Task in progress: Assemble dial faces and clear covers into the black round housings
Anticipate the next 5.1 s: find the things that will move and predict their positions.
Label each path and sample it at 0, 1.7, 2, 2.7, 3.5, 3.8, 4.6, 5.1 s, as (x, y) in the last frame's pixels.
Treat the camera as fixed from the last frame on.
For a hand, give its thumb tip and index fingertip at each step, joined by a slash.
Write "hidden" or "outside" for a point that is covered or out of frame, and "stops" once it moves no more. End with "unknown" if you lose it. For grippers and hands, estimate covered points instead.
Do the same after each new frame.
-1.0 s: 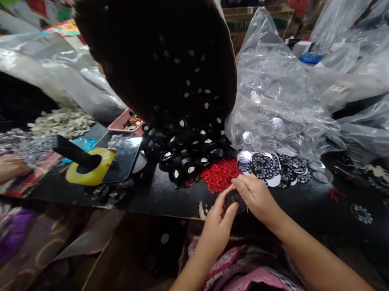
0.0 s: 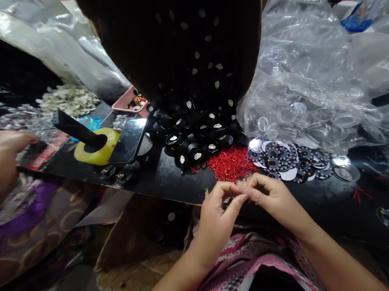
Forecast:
black round housing: hidden (182, 163) (174, 165) (243, 179) (250, 197) (233, 191) (238, 180) (239, 182)
printed black dial face: hidden hidden (272, 182) (260, 180) (253, 198) (235, 192) (239, 180) (242, 183)
left hand: (244, 192)/(240, 194) (187, 161)/(175, 156) (184, 166)/(166, 153) (235, 173)/(242, 169) (254, 199)/(254, 187) (235, 192)/(233, 184) (237, 181)/(234, 170) (242, 187)/(240, 179)
right hand: (241, 188)/(250, 196) (254, 191)/(251, 194) (273, 174)/(268, 168) (262, 174)/(259, 173) (260, 194)/(258, 190) (252, 174)/(252, 175) (246, 184)/(246, 190) (247, 186)/(252, 195)

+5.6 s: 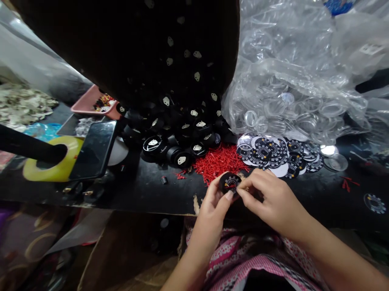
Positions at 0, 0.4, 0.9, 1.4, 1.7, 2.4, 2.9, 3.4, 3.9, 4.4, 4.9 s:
black round housing: (230, 184) (233, 184) (233, 182) (236, 189) (238, 196) hidden hidden hidden hidden hidden hidden
black round housing: hidden hidden hidden hidden hidden hidden (177, 158) (180, 160) (177, 163) (145, 167) (211, 187)
printed black dial face: (230, 184) (233, 184) (234, 182) (236, 190) hidden hidden hidden hidden hidden hidden hidden
printed black dial face: hidden hidden hidden hidden hidden hidden (263, 181) (263, 181) (245, 179) (245, 184) (240, 183)
clear round cover: hidden hidden (249, 140) (236, 186) (238, 195) hidden hidden hidden hidden hidden hidden
left hand: (234, 189)/(231, 176) (226, 183)/(232, 175) (224, 180)/(228, 172) (238, 188)/(236, 171) (246, 195)/(245, 177) (185, 161)/(181, 146) (185, 169)/(186, 155) (182, 172)/(183, 157) (177, 166)/(170, 156) (137, 163)/(131, 156) (215, 185)/(214, 176)
right hand: (239, 188)/(241, 194) (239, 183)/(239, 190) (247, 143)/(250, 134) (237, 176)/(232, 180) (238, 170)/(244, 190) (227, 196)/(227, 202) (265, 155)/(265, 145) (254, 167)/(253, 157) (247, 173)/(242, 168) (243, 178)/(239, 174) (245, 178)/(241, 171)

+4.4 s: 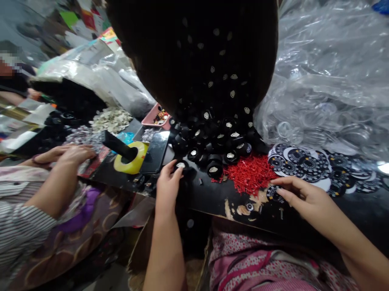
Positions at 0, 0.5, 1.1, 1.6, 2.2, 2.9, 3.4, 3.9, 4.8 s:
black round housing: (184, 169) (241, 192) (263, 194) (267, 212) (242, 197) (255, 188) (258, 191) (257, 197) (258, 192)
printed black dial face: (275, 194) (271, 192) (269, 195) (269, 216) (242, 197) (256, 188) (260, 192) stops
left hand: (180, 165)/(175, 159) (246, 190)/(244, 182) (262, 196)/(259, 181) (273, 217)/(271, 203) (240, 195)/(241, 187) (253, 187)/(248, 177) (262, 194)/(258, 187) (260, 203)/(256, 191) (259, 194)/(257, 184)
right hand: (274, 187)/(269, 183) (276, 187)/(272, 180) (270, 188)/(271, 190) (278, 211)/(270, 202) (263, 187)/(264, 190) (266, 193)/(266, 199) (269, 194)/(269, 201) (266, 199)/(272, 210) (268, 198)/(271, 207)

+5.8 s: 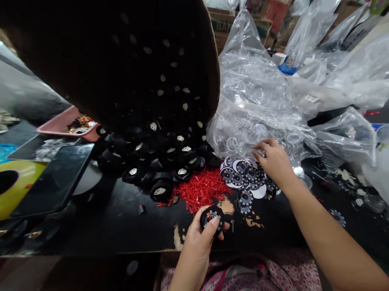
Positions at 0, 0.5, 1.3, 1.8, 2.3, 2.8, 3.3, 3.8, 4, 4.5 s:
black round housing: (212, 220) (209, 208) outside hidden hidden hidden hidden hidden hidden hidden
black round housing: (161, 190) (161, 190) (161, 190) (152, 194) (190, 214) (211, 204) (216, 205) (220, 219) (218, 231) (198, 229)
printed black dial face: (213, 221) (210, 207) hidden hidden hidden hidden hidden hidden hidden hidden
printed black dial face: hidden hidden hidden hidden (232, 174) (229, 189) (219, 205) (223, 221) (216, 224) (200, 231)
clear round cover: (258, 153) (209, 205) hidden hidden hidden hidden hidden hidden hidden hidden
left hand: (216, 210)/(215, 210) (206, 202)/(215, 196) (132, 276)/(127, 251) (156, 198)/(147, 188) (193, 215)/(189, 204) (196, 197)/(209, 191) (214, 205)/(216, 192) (225, 223)/(225, 205) (223, 237)/(225, 219) (200, 231)/(199, 215)
right hand: (255, 149)/(254, 148) (219, 217)/(210, 212) (212, 209)/(210, 218) (211, 228)/(210, 237) (229, 176)/(228, 167) (234, 185)/(231, 185) (224, 199)/(216, 196) (227, 211)/(224, 206) (229, 231)/(220, 220) (223, 199)/(224, 201)

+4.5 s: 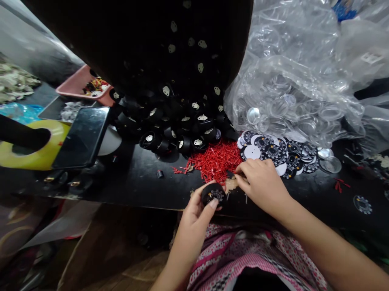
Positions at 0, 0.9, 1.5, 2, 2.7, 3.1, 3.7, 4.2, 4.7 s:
black round housing: (213, 196) (216, 176) (229, 182) (229, 180) (236, 182) (240, 180) (246, 193) (193, 221) hidden
printed black dial face: (215, 197) (216, 177) (231, 184) (229, 181) (233, 183) (239, 181) hidden hidden hidden
small red needle: hidden (228, 184) (234, 187) (231, 182) (233, 183) (239, 181) hidden hidden hidden
clear round cover: hidden hidden hidden hidden hidden (252, 152) (245, 191) hidden hidden
left hand: (216, 198)/(214, 184) (218, 178)/(213, 166) (231, 186)/(229, 177) (233, 185)/(229, 169) (228, 180)/(232, 172) (227, 175)/(240, 175) (250, 196)/(244, 172) (198, 225)/(200, 206) (156, 138)/(140, 130)
right hand: (238, 172)/(239, 175) (236, 183)/(237, 188) (237, 187)/(242, 197) (238, 182)/(234, 182) (257, 155)/(253, 155) (262, 158)/(255, 148) (248, 165)/(248, 183) (230, 179)/(228, 185) (230, 191)/(227, 198)

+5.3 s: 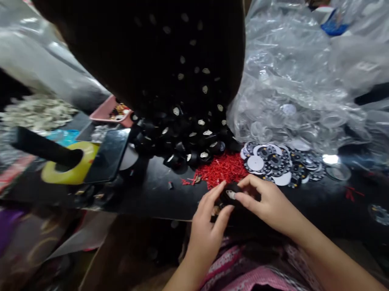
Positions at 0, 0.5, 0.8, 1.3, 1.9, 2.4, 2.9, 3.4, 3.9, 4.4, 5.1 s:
black round housing: (231, 194) (229, 198) (229, 184) (234, 187) (243, 206) (218, 202) (214, 196) (219, 193) (231, 191) (231, 193) (233, 189)
printed black dial face: (255, 163) (256, 162) (243, 179) (241, 189) (244, 207) (218, 202) (214, 196) (218, 193) (231, 190) (233, 189) (235, 188)
small red needle: hidden hidden hidden hidden hidden hidden hidden (236, 185) (234, 195) hidden hidden
left hand: (230, 206)/(225, 183) (218, 190)/(226, 189) (218, 180)/(227, 176) (227, 186)/(232, 176) (247, 207)/(246, 193) (219, 203)/(218, 194) (217, 196)/(217, 188) (220, 193)/(224, 185) (233, 193)/(231, 180) (234, 199)/(232, 186) (230, 189)/(236, 184)
right hand: (232, 195)/(235, 196) (257, 164)/(255, 153) (250, 182)/(240, 167) (246, 184)/(241, 183) (249, 202)/(242, 194) (237, 180)/(239, 182) (235, 183)/(237, 185) (238, 194)/(240, 195) (239, 193)/(240, 199) (240, 197)/(244, 208) (240, 189)/(239, 194)

